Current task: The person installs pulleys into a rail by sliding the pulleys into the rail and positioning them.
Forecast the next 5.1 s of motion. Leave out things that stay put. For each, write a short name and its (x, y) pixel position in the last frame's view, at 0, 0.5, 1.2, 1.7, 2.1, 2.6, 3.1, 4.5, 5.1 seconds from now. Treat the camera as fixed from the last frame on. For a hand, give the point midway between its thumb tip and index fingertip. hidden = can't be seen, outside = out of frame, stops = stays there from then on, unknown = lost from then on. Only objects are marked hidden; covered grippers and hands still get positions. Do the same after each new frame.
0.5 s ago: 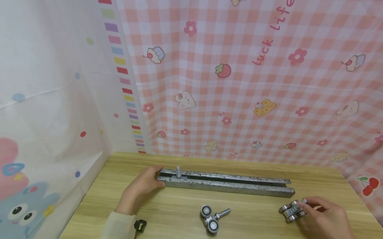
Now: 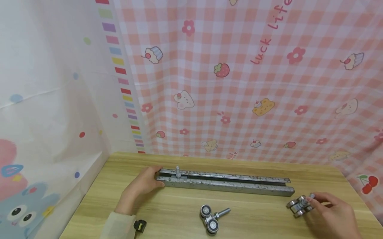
four-wheel metal pulley with bolt: (300, 206) (308, 201) (311, 194) (307, 191) (305, 191) (301, 189) (298, 187) (289, 184) (283, 183)
right hand: (303, 192) (311, 187) (314, 181) (309, 179) (306, 179) (302, 178) (297, 177) (286, 174) (279, 173)

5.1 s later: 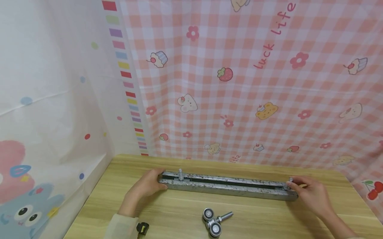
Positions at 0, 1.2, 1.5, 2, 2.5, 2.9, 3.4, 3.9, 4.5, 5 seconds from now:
four-wheel metal pulley with bolt: (287, 187) (272, 185) (267, 185) (259, 184) (254, 184) (250, 184) (245, 183) (241, 182) (236, 182) (234, 182)
right hand: (283, 177) (268, 177) (264, 177) (257, 177) (252, 176) (249, 176) (243, 175) (239, 175) (234, 174) (231, 173)

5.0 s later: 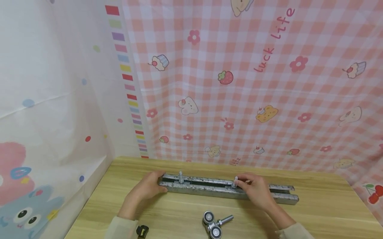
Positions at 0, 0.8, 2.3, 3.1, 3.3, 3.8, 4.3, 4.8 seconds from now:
four-wheel metal pulley with bolt: (234, 185) (230, 184) (224, 184) stops
right hand: (232, 176) (227, 176) (222, 176) (225, 173) (228, 175) (228, 200) (224, 216) (225, 217)

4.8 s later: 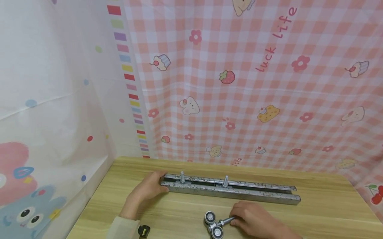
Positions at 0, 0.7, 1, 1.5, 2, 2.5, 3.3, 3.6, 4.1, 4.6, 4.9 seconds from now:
four-wheel metal pulley with bolt: (216, 224) (213, 226) (211, 226) (209, 226) (207, 227) (205, 230) (206, 230) (208, 231) (217, 228) (227, 227) (233, 226)
right hand: (226, 217) (224, 214) (221, 213) (218, 214) (213, 215) (207, 221) (205, 223) (208, 221) (216, 217) (227, 216) (231, 215)

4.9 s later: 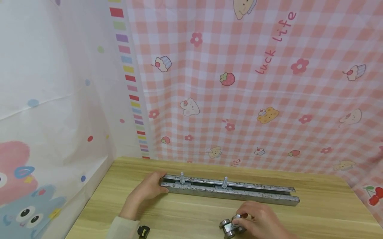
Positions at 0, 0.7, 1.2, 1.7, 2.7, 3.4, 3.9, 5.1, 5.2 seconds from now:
four-wheel metal pulley with bolt: (232, 226) (242, 223) (253, 221) (261, 220) (276, 221) (288, 220) (295, 218) (313, 208) (313, 207)
right hand: (231, 216) (241, 212) (251, 210) (260, 209) (276, 209) (289, 206) (297, 204) (314, 193) (315, 191)

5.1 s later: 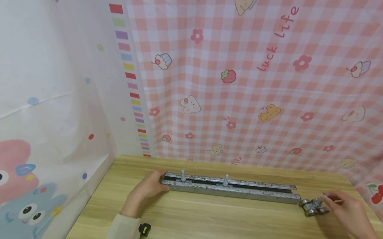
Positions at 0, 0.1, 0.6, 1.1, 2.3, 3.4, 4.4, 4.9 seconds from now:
four-wheel metal pulley with bolt: (314, 206) (314, 205) (314, 200) (309, 198) (302, 195) (294, 192) (287, 189) (282, 189)
right hand: (316, 191) (316, 189) (314, 184) (308, 182) (300, 181) (290, 180) (282, 180) (277, 180)

